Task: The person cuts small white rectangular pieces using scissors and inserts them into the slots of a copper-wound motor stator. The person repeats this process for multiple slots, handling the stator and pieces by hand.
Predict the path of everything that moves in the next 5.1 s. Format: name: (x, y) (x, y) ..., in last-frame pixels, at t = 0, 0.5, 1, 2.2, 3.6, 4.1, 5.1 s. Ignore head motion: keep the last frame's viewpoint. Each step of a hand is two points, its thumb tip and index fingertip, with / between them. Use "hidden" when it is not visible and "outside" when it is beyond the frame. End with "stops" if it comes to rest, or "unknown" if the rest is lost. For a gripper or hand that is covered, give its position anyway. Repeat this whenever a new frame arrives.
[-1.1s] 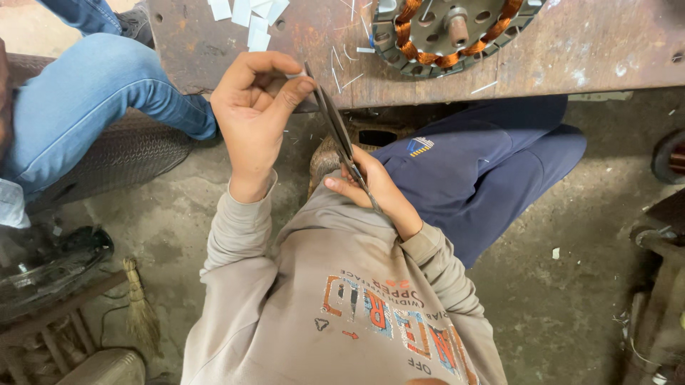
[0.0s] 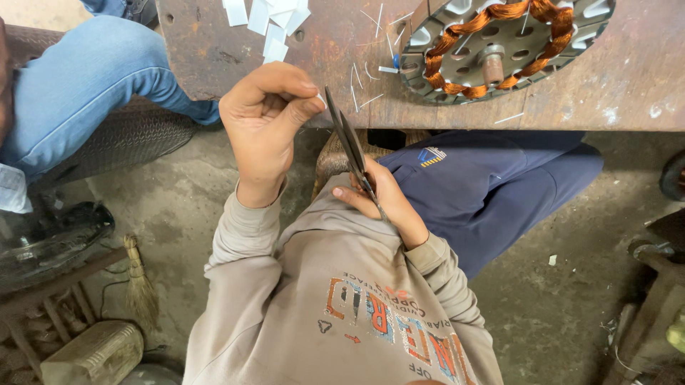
large metal scissors: (354, 160) (355, 162) (356, 168) (406, 249) stops
small white rectangular piece: (321, 99) (330, 97) (332, 106) (462, 193) (441, 107) hidden hidden
copper-wound motor stator: (498, 45) (498, 45) (498, 45) (498, 45) (503, 38) (550, 65) (511, 135)
left hand: (323, 97)/(311, 87) (318, 95)/(316, 81) (319, 108)/(316, 97) (446, 198)/(458, 181) (428, 93)/(417, 51) (469, 104)/(505, 63) (501, 174)/(519, 122)
right hand: (334, 193)/(355, 183) (335, 192)/(358, 187) (342, 181)/(356, 181) (469, 203)/(474, 191) (439, 117)/(457, 112) (514, 103)/(533, 108) (504, 160)/(564, 122)

